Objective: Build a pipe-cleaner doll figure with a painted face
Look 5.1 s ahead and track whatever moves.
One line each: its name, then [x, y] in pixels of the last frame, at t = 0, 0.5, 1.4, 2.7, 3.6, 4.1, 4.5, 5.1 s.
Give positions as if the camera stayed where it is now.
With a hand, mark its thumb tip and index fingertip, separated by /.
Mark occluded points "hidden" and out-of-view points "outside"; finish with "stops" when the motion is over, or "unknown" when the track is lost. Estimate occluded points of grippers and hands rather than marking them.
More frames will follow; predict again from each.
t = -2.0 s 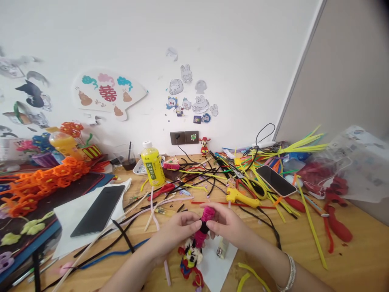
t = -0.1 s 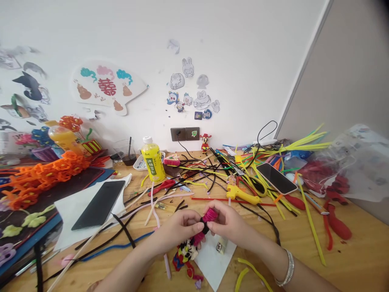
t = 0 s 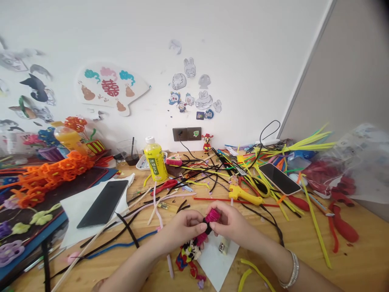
pipe-cleaner doll with magenta body: [200, 238] [200, 225] [203, 219] [204, 220] [202, 191] [214, 206] [214, 210] [213, 206]
left hand: [211, 225]/[207, 233] [207, 232]/[207, 223] [202, 226]/[206, 221] [203, 227]/[207, 220] [206, 193]/[207, 196] [217, 213]/[217, 216] [217, 204]/[217, 212] [217, 204]/[215, 206]
right hand: [211, 225]/[208, 219] [208, 222]/[208, 215] [207, 223]/[206, 217] [208, 223]/[209, 217] [214, 201]/[211, 197] [219, 192]/[213, 191] [220, 197]/[213, 192] [222, 191]/[219, 190]

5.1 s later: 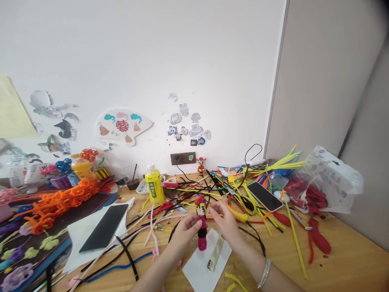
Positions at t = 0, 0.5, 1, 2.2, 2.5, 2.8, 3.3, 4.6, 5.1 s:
pipe-cleaner doll with magenta body: [202, 222] [200, 220] [194, 213] [178, 204] [170, 202] [172, 204] [173, 205] [180, 214] [184, 214]
scissors with red and yellow handles: [240, 198] [240, 198] [240, 198] [231, 189] [212, 214] [213, 215] [211, 214] [216, 212] [215, 212]
left hand: [204, 220]/[204, 223] [206, 222]/[199, 225] [197, 213]/[194, 214] [181, 204]/[178, 200] [172, 204]/[169, 199] [175, 206]/[170, 203] [175, 207]/[173, 201] [179, 205]/[180, 216] [183, 206]/[185, 216]
right hand: [209, 209]/[208, 209] [207, 218]/[205, 222] [222, 204]/[220, 203] [233, 196]/[232, 185] [211, 223]/[212, 208] [210, 223]/[212, 208] [212, 222]/[212, 210] [219, 217]/[219, 205] [218, 217]/[218, 205]

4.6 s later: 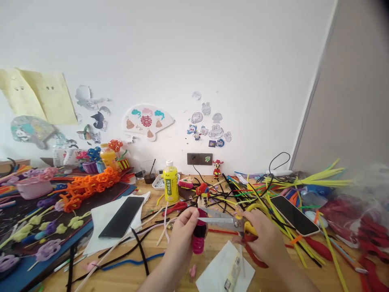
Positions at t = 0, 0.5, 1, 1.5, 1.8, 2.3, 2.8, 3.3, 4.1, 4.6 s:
pipe-cleaner doll with magenta body: [201, 219] [203, 219] [205, 213] [198, 209] [197, 208] [194, 207] [195, 209] [198, 210] [197, 210] [211, 221]
scissors with red and yellow handles: [237, 223] [236, 222] [236, 219] [236, 219] [237, 219] [235, 226] [234, 236] [235, 238] [252, 209] [246, 213]
left hand: [200, 209]/[200, 220] [203, 210]/[204, 221] [212, 219]/[207, 208] [205, 214]/[200, 203] [204, 213]/[198, 203] [201, 211]/[194, 201] [201, 213]/[197, 202] [202, 216]/[201, 205] [204, 212]/[200, 204] [213, 219]/[211, 215]
right hand: [241, 230]/[241, 215] [239, 228]/[240, 215] [239, 223]/[240, 210] [238, 225]/[239, 211] [238, 226]/[238, 212] [234, 236]/[232, 224] [232, 254]/[230, 241] [241, 258]/[231, 245] [256, 215]/[254, 207] [247, 214]/[245, 214]

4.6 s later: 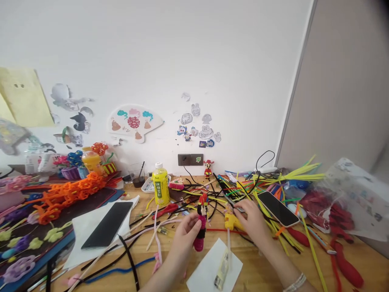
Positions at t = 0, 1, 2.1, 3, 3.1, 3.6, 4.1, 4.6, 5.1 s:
pipe-cleaner doll with magenta body: [201, 221] [208, 231] [204, 226] [199, 223] [198, 224] [199, 223] [199, 224] [200, 221] [200, 221]
left hand: [203, 219]/[201, 215] [214, 231]/[213, 225] [205, 221]/[208, 223] [197, 215]/[205, 216] [196, 215]/[204, 216] [199, 216]/[203, 217] [198, 217]/[204, 216] [200, 217]/[205, 214] [201, 219]/[204, 217]
right hand: [236, 212]/[234, 211] [214, 227]/[213, 230] [225, 221]/[223, 227] [210, 235]/[209, 250] [204, 242]/[204, 247] [205, 242]/[204, 244] [205, 245]/[205, 246] [205, 240]/[205, 247] [203, 242]/[204, 248]

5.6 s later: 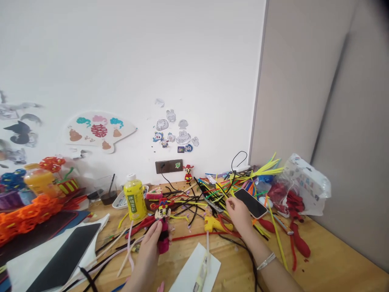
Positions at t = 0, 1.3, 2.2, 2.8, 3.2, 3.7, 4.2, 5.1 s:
pink pipe cleaner: hidden hidden [199, 149] [180, 223] [181, 224] [186, 226] [185, 224] [209, 228]
left hand: [166, 223]/[166, 224] [159, 220]/[165, 230] [160, 222]/[167, 231] [163, 223]/[169, 234] [165, 225]/[171, 235] [164, 226]/[172, 234] [168, 224]/[169, 239] [165, 230]/[168, 227]
right hand: [228, 202]/[225, 205] [220, 183]/[220, 180] [199, 153]/[198, 154] [179, 224]/[175, 228] [179, 226]/[176, 232] [177, 224]/[179, 224] [173, 225]/[178, 215] [170, 224]/[172, 227]

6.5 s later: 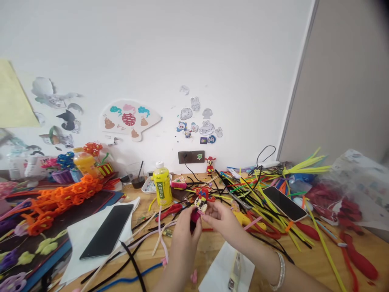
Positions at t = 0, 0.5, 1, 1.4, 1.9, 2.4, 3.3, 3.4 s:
pipe-cleaner doll with magenta body: [197, 213] [202, 218] [200, 220] [202, 219] [198, 216] [193, 215] [198, 220] [198, 220]
pink pipe cleaner: [249, 225] [254, 225] [214, 210] [214, 210] [250, 233] [204, 215] [201, 216] [200, 216]
left hand: [197, 218]/[197, 208] [207, 215]/[207, 212] [205, 216]/[209, 221] [203, 213]/[211, 221] [203, 221]/[199, 212] [199, 217]/[196, 214] [199, 212]/[200, 214] [199, 212]/[200, 213]
right hand: [201, 216]/[201, 209] [205, 211]/[206, 211] [209, 209]/[205, 209] [210, 208]/[209, 216] [204, 211]/[205, 218] [202, 215]/[203, 224] [203, 217]/[206, 221] [201, 217]/[206, 222]

